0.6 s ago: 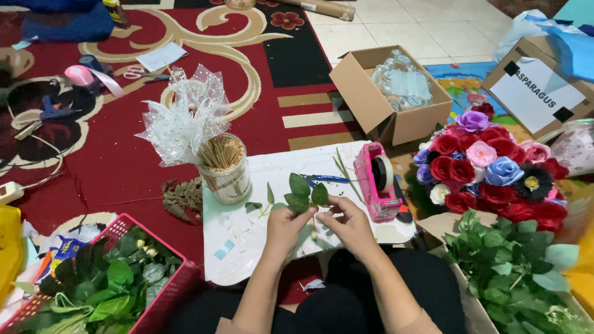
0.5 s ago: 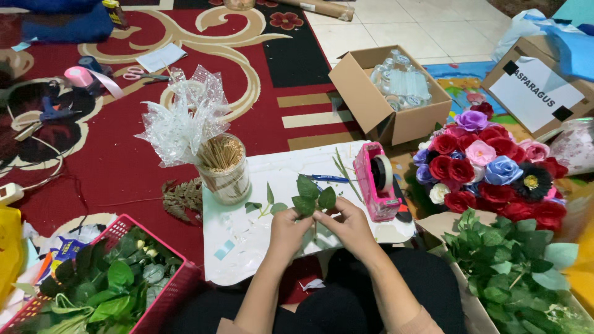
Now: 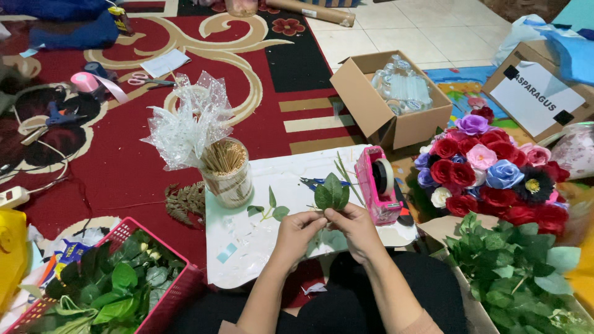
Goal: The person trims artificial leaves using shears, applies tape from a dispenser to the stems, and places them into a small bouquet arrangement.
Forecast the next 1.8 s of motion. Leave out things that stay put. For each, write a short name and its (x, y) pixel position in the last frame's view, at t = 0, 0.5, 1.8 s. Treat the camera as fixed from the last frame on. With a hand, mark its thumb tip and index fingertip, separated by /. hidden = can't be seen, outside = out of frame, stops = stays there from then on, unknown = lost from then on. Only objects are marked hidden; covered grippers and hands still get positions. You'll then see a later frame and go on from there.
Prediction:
green artificial leaf sprig: (331, 196) (335, 193) (353, 182)
left hand: (328, 220)/(328, 216) (328, 220)/(330, 213) (360, 202)/(360, 199)
right hand: (325, 211)/(325, 207) (327, 210)/(327, 209) (392, 193)/(391, 197)

